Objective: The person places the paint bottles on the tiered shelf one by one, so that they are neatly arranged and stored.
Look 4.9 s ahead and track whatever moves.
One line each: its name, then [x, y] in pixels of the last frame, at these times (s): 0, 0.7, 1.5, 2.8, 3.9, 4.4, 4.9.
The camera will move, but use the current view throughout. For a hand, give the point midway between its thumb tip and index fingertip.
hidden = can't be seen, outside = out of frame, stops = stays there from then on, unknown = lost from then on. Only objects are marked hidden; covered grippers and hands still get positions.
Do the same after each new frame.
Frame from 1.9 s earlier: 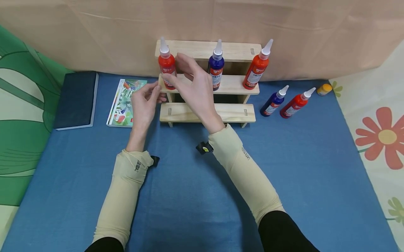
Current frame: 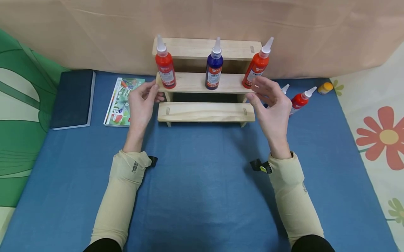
right hand: [250, 84] [289, 78] [317, 78] [298, 94] [298, 94] [300, 94] [303, 91]

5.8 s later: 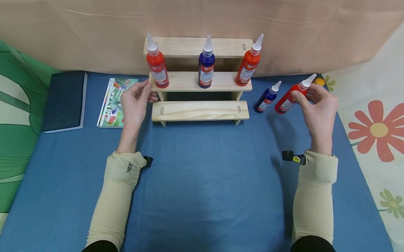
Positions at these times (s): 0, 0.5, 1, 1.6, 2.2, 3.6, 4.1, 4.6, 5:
red paint bottle: [292, 97] [285, 97] [269, 99] [253, 100] [247, 101] stops
right hand: [296, 86] [288, 87] [269, 89] [253, 91] [246, 93] [282, 85] [269, 90] stops

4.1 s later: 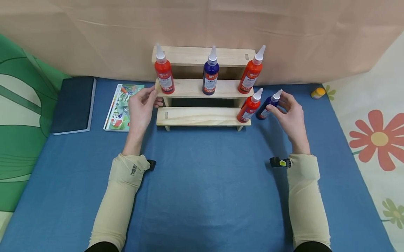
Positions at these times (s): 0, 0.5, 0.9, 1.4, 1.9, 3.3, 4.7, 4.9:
blue paint bottle: [268, 106] [268, 107] [269, 107] [271, 107] [275, 105] [277, 110] [242, 115] [235, 115]
right hand: [270, 97] [269, 99] [269, 99] [272, 99] [276, 98] [281, 101] [243, 108] [236, 108]

